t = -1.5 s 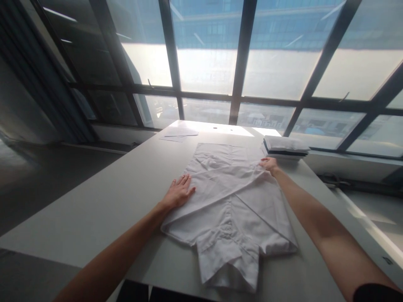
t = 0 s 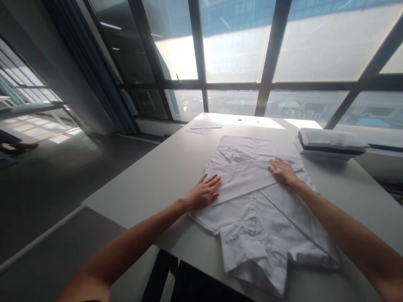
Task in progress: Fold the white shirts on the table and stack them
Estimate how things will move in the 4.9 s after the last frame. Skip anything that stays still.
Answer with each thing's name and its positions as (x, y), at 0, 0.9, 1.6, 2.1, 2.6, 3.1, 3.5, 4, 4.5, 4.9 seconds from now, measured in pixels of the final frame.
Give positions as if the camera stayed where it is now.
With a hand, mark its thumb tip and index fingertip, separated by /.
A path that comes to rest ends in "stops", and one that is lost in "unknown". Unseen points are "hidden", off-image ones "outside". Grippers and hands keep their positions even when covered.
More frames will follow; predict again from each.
white long-sleeved shirt: (257, 197) (254, 196) (251, 195) (251, 193) (252, 192) stops
left hand: (218, 192)/(222, 180) (230, 175)/(228, 166) (225, 174)/(227, 166) (225, 174)/(227, 166) (225, 174)/(227, 166) (225, 174)/(227, 166) (226, 173)/(227, 166) (226, 173)/(227, 166) (230, 179)/(233, 168) (212, 202)/(221, 191)
right hand: (270, 166)/(271, 159) (269, 165)/(270, 159) (238, 170)/(237, 161) (283, 157)/(279, 157) (286, 150)/(281, 148) (242, 166)/(243, 158) (271, 164)/(272, 156) (277, 171)/(278, 162) (279, 203)/(275, 190) (283, 209)/(276, 195)

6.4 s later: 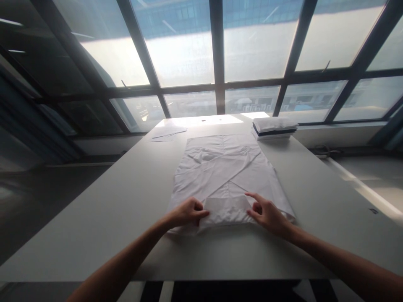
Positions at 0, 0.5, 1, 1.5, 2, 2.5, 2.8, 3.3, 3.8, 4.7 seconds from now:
white long-sleeved shirt: (227, 181) (228, 180) (226, 179) (226, 178) (226, 180) (224, 180) (213, 182) (206, 185) (209, 187) (210, 188)
left hand: (211, 213)/(197, 222) (221, 207)/(230, 199) (228, 215)/(237, 197) (229, 211)/(235, 192) (224, 198)/(232, 186) (198, 160)/(198, 155) (182, 164)/(181, 158) (181, 165)/(179, 159) (199, 170)/(202, 163) (221, 171)/(221, 163)
right hand: (248, 211)/(244, 195) (238, 202)/(226, 194) (231, 223)/(226, 197) (232, 220)/(225, 196) (234, 227)/(227, 205) (235, 229)/(227, 206) (237, 217)/(224, 200) (227, 188)/(225, 176) (214, 214)/(213, 190) (251, 170)/(256, 162)

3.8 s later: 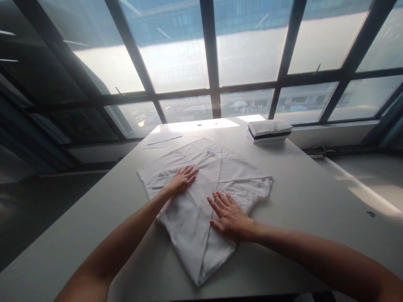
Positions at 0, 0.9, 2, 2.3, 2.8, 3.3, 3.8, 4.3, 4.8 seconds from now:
left hand: (195, 177)/(198, 170) (217, 177)/(217, 169) (161, 173)/(160, 169) (168, 172)/(168, 165) (224, 221)/(227, 197) (228, 238)/(235, 209) (229, 243)/(235, 212) (222, 236)/(218, 234) (220, 237)/(218, 242)
right hand: (210, 223)/(209, 198) (248, 174)/(253, 166) (241, 167)/(243, 159) (241, 164)/(242, 159) (226, 207)/(220, 191) (235, 236)/(224, 210) (248, 235)/(235, 226) (256, 207)/(251, 208) (256, 205)/(252, 208)

